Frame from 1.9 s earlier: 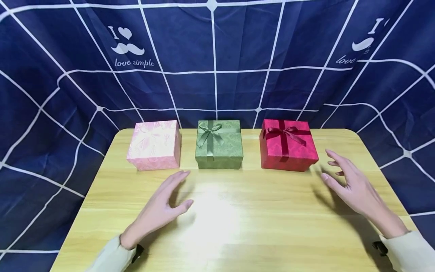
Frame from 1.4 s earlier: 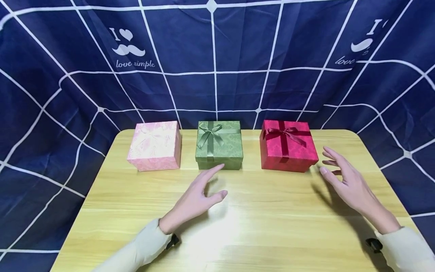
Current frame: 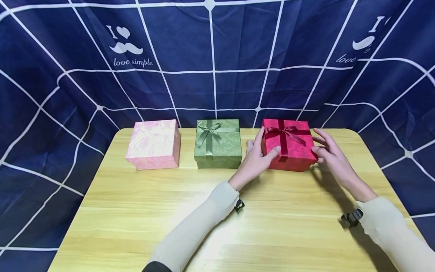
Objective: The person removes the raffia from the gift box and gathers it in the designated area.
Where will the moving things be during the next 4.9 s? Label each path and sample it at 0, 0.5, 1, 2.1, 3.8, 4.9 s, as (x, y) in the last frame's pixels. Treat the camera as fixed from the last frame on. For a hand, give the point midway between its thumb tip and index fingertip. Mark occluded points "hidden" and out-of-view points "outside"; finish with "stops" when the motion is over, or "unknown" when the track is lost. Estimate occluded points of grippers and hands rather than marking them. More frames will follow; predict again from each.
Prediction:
red gift box lid with ribbon: (289, 140) (289, 139) (289, 140) (294, 136) (301, 146) (315, 169)
left hand: (278, 135) (278, 134) (277, 131) (278, 126) (283, 144) (283, 157)
right hand: (322, 137) (317, 137) (317, 136) (325, 129) (338, 150) (351, 166)

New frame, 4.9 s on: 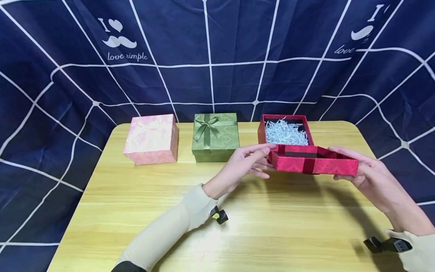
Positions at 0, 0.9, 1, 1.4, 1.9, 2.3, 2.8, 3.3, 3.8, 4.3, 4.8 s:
red gift box lid with ribbon: (313, 161) (297, 179) (296, 181) (293, 182) (290, 185) stops
left hand: (281, 149) (282, 177) (282, 177) (278, 180) (276, 182) (276, 181) (276, 181) (269, 169) (270, 152) (273, 140) (280, 134)
right hand: (348, 157) (335, 184) (332, 185) (326, 182) (321, 184) (319, 183) (318, 182) (322, 178) (331, 159) (328, 135) (307, 122)

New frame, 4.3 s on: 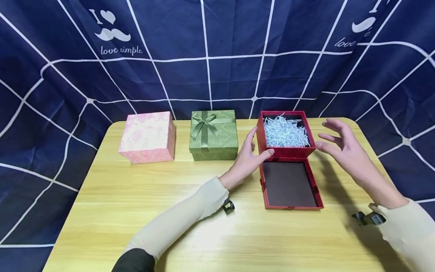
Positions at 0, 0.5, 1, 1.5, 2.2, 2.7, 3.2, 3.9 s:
bunch of light blue raffia: (285, 132) (285, 132) (280, 131) (277, 131) (273, 131) (273, 132) (276, 132) (282, 129)
left hand: (272, 137) (279, 131) (281, 128) stops
right hand: (329, 131) (307, 119) (290, 124) (280, 129) (273, 133) (272, 133) (276, 131) (284, 123)

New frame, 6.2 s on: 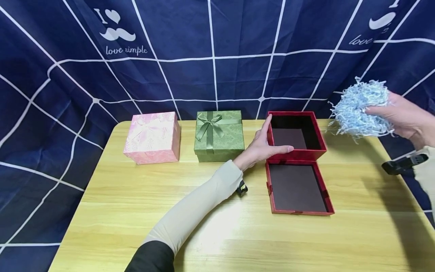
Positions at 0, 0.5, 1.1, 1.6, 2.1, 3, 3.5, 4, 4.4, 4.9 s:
left hand: (290, 129) (290, 129) (289, 129) (289, 130) (290, 125) (268, 114) (241, 112) (217, 115) (204, 120) (202, 125)

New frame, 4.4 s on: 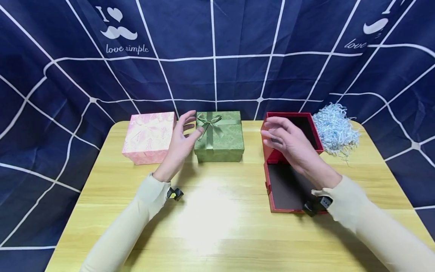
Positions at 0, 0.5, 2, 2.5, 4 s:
right hand: (275, 124) (253, 127) (246, 124) (247, 124) (250, 114)

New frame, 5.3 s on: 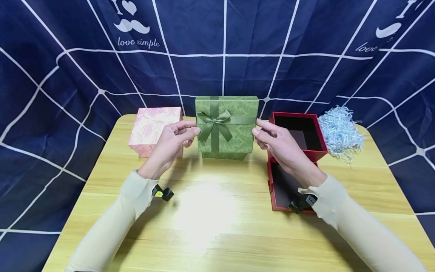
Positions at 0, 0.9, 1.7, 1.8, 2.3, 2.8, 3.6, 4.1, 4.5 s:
green gift box lid with ribbon: (226, 125) (229, 128) (228, 153) (228, 155) (228, 168) (227, 175) (222, 179) stops
left hand: (204, 127) (202, 131) (203, 142) (203, 145) (205, 164) (207, 177) (205, 180) stops
right hand: (260, 126) (260, 135) (264, 146) (264, 147) (261, 164) (257, 181) (248, 185) stops

